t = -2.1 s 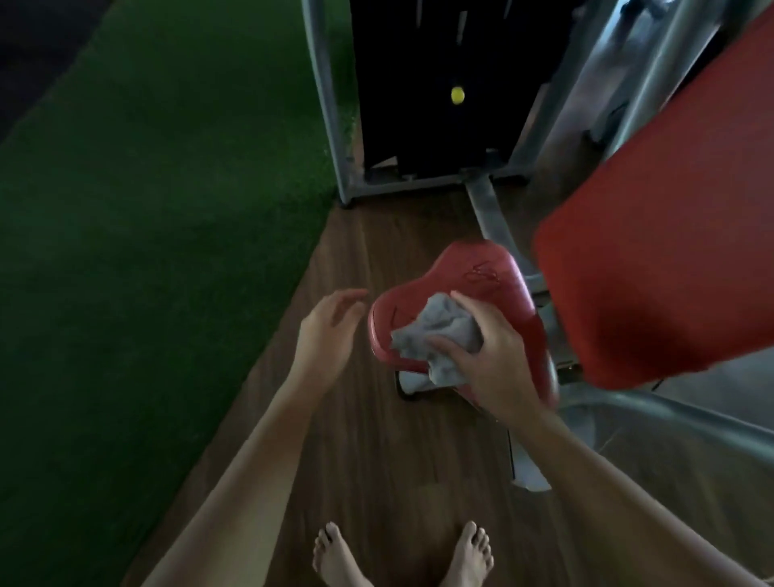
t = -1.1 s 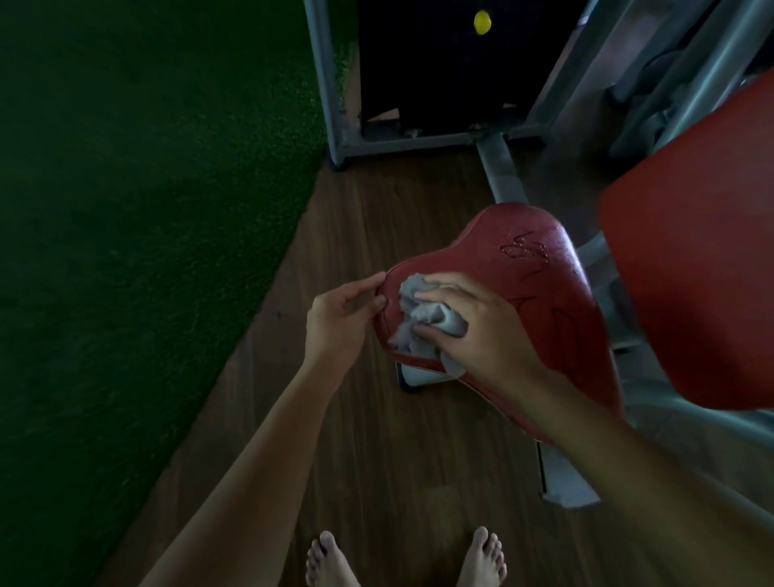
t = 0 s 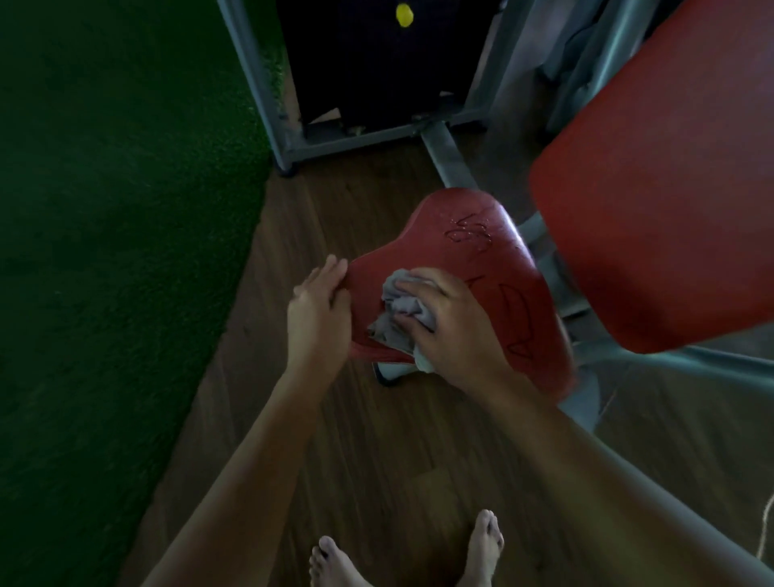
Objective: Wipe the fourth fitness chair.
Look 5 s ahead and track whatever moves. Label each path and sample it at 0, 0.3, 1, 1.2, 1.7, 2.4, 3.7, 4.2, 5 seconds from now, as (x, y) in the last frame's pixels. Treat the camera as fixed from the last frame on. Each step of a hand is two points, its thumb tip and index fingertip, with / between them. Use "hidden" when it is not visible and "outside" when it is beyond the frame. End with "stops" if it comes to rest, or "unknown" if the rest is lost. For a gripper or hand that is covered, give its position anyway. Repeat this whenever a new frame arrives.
gray cleaning cloth: (405, 315) (449, 329) (474, 327) (463, 302) (503, 303) (497, 356) (457, 265) (468, 287) (476, 278)
left hand: (340, 287)/(338, 257) (384, 258)/(371, 237) (382, 261)/(378, 237) (394, 269)/(393, 243) (384, 266)/(390, 244) (384, 267)/(389, 244) (372, 265)/(379, 243) stops
right hand: (401, 319)/(401, 283) (446, 329)/(447, 296) (471, 326)/(467, 297) (461, 299)/(462, 276) (501, 297)/(502, 272) (494, 352)/(497, 327) (453, 259)/(451, 245) (464, 280)/(461, 263) (473, 267)/(475, 244)

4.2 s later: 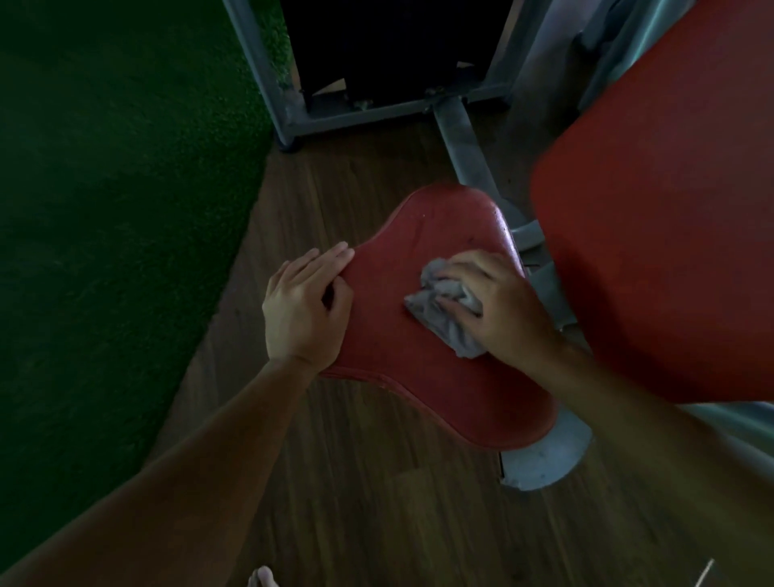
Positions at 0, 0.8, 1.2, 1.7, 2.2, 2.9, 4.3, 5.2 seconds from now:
gray cleaning cloth: (444, 305) (456, 294) (419, 217) (431, 364) (427, 344) (427, 350) (349, 448) (337, 394)
left hand: (335, 275)/(347, 250) (335, 275)/(347, 250) (329, 270)/(333, 236) (319, 270)/(340, 248) (351, 279)/(358, 252) (339, 325)/(367, 307) (338, 319)/(368, 305) (327, 312)/(358, 308)
right hand: (439, 298)/(439, 276) (453, 282)/(458, 255) (420, 199)/(430, 185) (423, 356)/(432, 321) (421, 325)/(435, 307) (415, 338)/(424, 322) (340, 443)/(372, 427) (347, 387)/(366, 382)

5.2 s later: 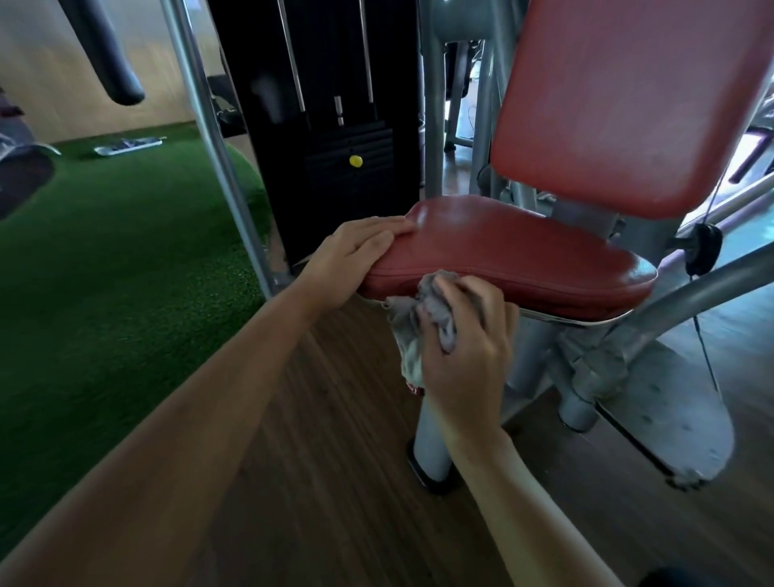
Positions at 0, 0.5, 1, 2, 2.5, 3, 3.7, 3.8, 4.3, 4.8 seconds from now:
gray cleaning cloth: (423, 324) (384, 336) (437, 321) (482, 328) (468, 333) (529, 344) (555, 344) (537, 348) (626, 325) (613, 320)
left hand: (386, 231)/(413, 226) (385, 234)/(411, 227) (386, 228)/(416, 225) (431, 235)/(421, 215) (427, 230)/(427, 215) (425, 228)/(426, 214) (423, 227)/(426, 215) (424, 226)/(427, 216) (425, 226)/(413, 215) (461, 233)/(420, 216)
right hand: (432, 306)/(450, 280) (391, 317)/(401, 287) (434, 308)/(456, 279) (483, 311)/(513, 293) (467, 316)/(492, 292) (535, 322)/(561, 306) (561, 320)/(585, 307) (540, 323)/(564, 307) (646, 298)/(667, 281) (648, 293)/(653, 285)

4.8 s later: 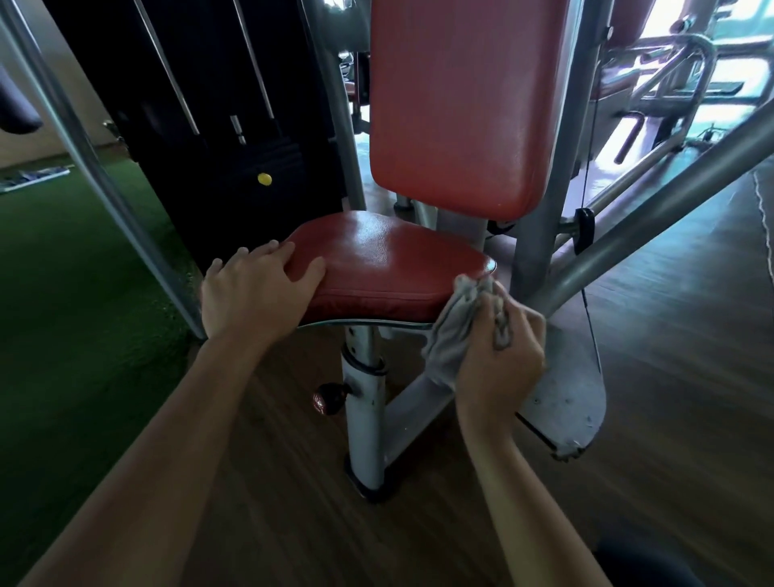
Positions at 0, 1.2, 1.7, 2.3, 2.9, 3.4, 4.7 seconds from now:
gray cleaning cloth: (462, 324) (418, 264) (397, 252) (393, 255) (417, 215) (438, 232) (437, 233)
left hand: (320, 258)/(288, 243) (324, 241)/(303, 229) (320, 236)/(294, 225) (312, 246)/(295, 237) (306, 247)/(295, 234) stops
right hand: (484, 297)/(493, 287) (401, 240)/(406, 225) (388, 230)/(396, 225) (393, 234)/(398, 229) (419, 207)/(422, 193) (434, 232)/(444, 210) (424, 211)/(435, 218)

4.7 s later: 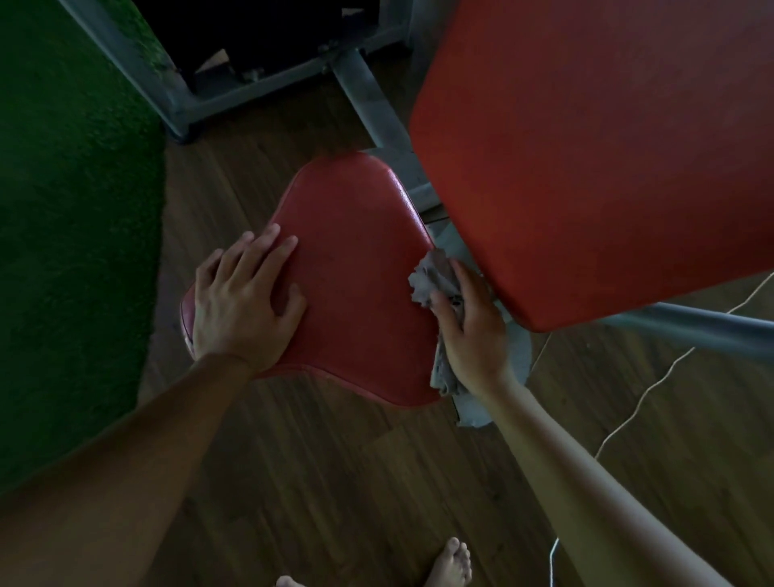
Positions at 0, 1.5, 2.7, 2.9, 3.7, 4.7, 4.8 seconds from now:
gray cleaning cloth: (439, 309) (411, 253) (384, 209) (369, 184) (379, 279) stops
left hand: (295, 284)/(286, 239) (294, 284)/(286, 239) (294, 283)/(285, 237) (295, 284)/(285, 238) (281, 284)/(292, 245) (289, 271)/(337, 223) (288, 270)/(342, 218)
right hand: (434, 290)/(452, 262) (413, 238)/(425, 205) (382, 201)/(394, 169) (367, 175)/(377, 143) (363, 294)/(377, 260) (359, 279)/(384, 251) (361, 276)/(389, 252)

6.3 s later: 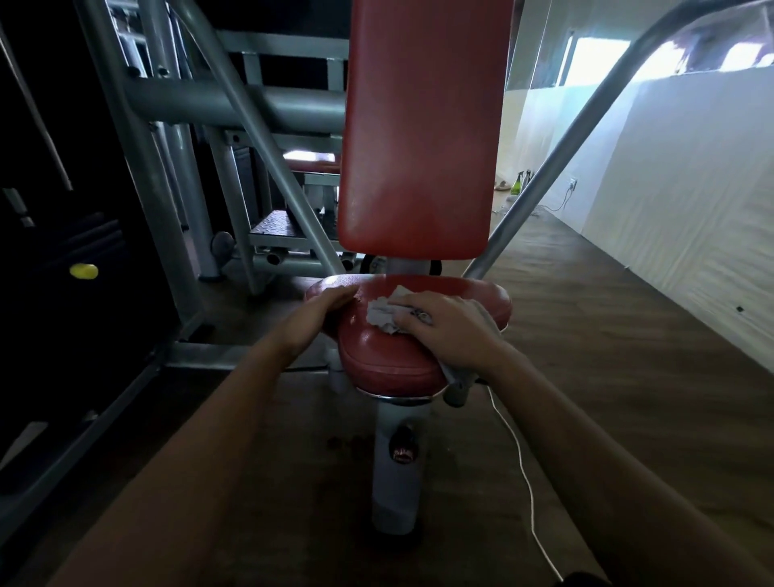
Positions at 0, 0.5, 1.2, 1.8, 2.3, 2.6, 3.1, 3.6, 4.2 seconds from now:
gray cleaning cloth: (405, 316) (462, 327) (407, 365) (401, 366) (406, 368) (386, 365) (391, 460) (416, 429) (459, 440)
left hand: (353, 293)/(366, 302) (434, 298)/(430, 285) (429, 307)/(382, 325) (427, 313)/(391, 308) (407, 312)/(411, 306) (381, 329)/(381, 284) (383, 426)/(374, 396) (409, 393)/(400, 374) (443, 395)/(435, 390)
right hand: (397, 315)/(389, 299) (458, 280)/(445, 295) (462, 287)/(449, 294) (449, 294)/(437, 304) (440, 300)/(432, 299) (438, 305)/(433, 300) (414, 315)/(397, 303) (425, 316)/(403, 303) (422, 314)/(400, 303)

